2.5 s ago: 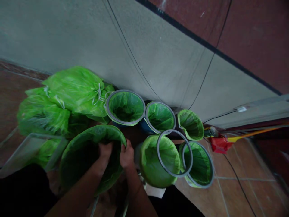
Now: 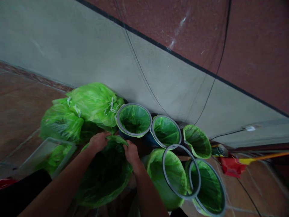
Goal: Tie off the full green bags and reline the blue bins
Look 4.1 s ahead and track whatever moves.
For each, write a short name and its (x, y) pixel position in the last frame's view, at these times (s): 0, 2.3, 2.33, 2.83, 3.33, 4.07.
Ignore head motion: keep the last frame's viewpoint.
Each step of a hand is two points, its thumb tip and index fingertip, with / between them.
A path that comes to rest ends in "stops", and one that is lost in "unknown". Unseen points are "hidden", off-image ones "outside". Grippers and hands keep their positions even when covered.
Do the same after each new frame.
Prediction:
green bin liner bag: (104, 171) (98, 169) stops
right hand: (124, 146)/(123, 145) (127, 150)/(127, 151) (128, 151)/(127, 153) (125, 150)/(130, 143) (124, 151)/(122, 149) (122, 143)/(121, 142)

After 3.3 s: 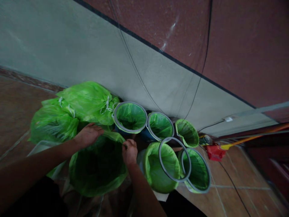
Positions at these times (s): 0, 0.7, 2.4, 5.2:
left hand: (99, 135)/(101, 137) (110, 136)/(111, 136) (105, 132)/(109, 132) (107, 133)/(105, 120)
right hand: (124, 147)/(122, 146) (121, 140)/(120, 139) (130, 142)/(127, 140) (128, 150)/(127, 148)

